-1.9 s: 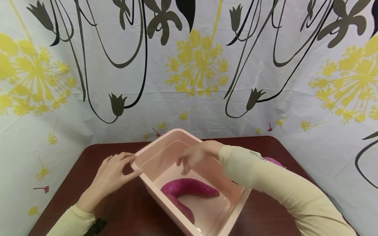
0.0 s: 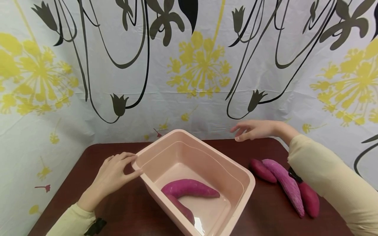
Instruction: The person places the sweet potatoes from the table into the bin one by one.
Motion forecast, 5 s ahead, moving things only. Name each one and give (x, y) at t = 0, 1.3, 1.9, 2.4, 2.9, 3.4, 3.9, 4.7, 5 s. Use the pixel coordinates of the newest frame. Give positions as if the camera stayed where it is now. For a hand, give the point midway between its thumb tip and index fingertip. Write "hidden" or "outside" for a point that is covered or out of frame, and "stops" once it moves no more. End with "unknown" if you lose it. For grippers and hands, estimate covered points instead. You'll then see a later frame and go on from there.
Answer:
short dark red sweet potato: (263, 171) (263, 171) (263, 171) (262, 171) (260, 177) (259, 181) (261, 179) (261, 180) (262, 174)
right hand: (237, 136) (255, 151) (257, 160) (259, 161) (256, 168) (257, 173) (253, 175) (254, 175) (258, 170)

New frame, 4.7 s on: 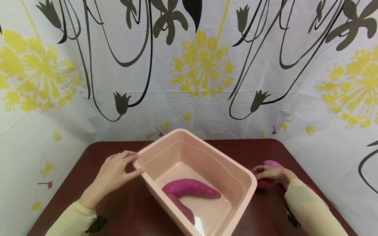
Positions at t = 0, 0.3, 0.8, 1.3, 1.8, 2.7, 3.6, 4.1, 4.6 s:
short dark red sweet potato: (263, 182) (265, 175) (267, 168) (271, 162) (271, 154) (261, 139) (239, 137) (221, 141) (203, 146)
right hand: (256, 176) (260, 171) (264, 166) (268, 158) (267, 149) (257, 136) (234, 134) (217, 140) (199, 147)

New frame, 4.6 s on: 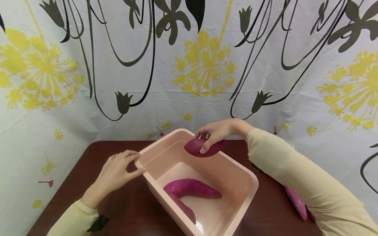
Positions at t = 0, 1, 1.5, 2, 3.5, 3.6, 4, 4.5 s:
short dark red sweet potato: (205, 146) (185, 160) (184, 170) (187, 180) (197, 203) stops
right hand: (201, 147) (182, 160) (181, 171) (185, 181) (189, 185) (189, 183) (190, 171) (202, 156)

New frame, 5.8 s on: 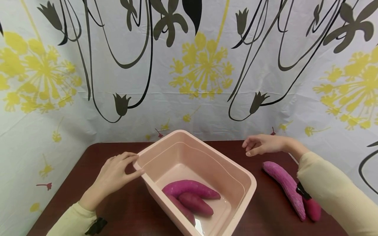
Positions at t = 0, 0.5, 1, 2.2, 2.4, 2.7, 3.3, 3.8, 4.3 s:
long light purple sweet potato: (288, 186) (288, 186) (288, 186) (288, 186) (286, 187) (283, 189) (279, 194) (276, 196) (277, 197)
right hand: (249, 152) (264, 157) (274, 163) (281, 168) (280, 170) (277, 174) (271, 179) (266, 179) (265, 179)

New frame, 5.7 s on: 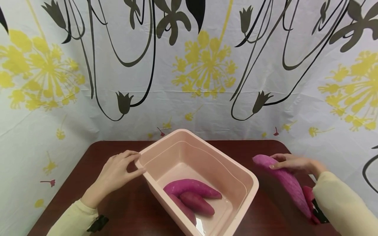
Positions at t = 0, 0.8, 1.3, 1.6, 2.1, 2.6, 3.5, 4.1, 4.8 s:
long light purple sweet potato: (286, 180) (289, 162) (285, 154) (281, 152) (275, 146) (268, 142) (252, 139) (236, 140) (218, 141)
right hand: (274, 164) (276, 146) (270, 139) (266, 137) (260, 132) (252, 129) (237, 126) (220, 129) (200, 134)

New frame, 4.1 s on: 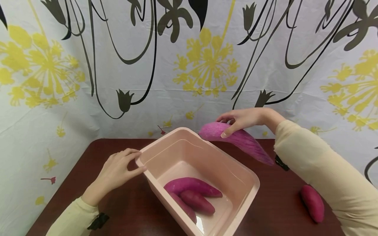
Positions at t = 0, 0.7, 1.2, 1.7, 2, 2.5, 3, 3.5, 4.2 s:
long light purple sweet potato: (237, 139) (219, 141) (204, 146) (199, 155) (198, 160) (200, 173) (202, 182) (203, 186) (202, 189)
right hand: (222, 128) (202, 133) (189, 140) (183, 150) (183, 156) (187, 169) (189, 178) (191, 183) (192, 185)

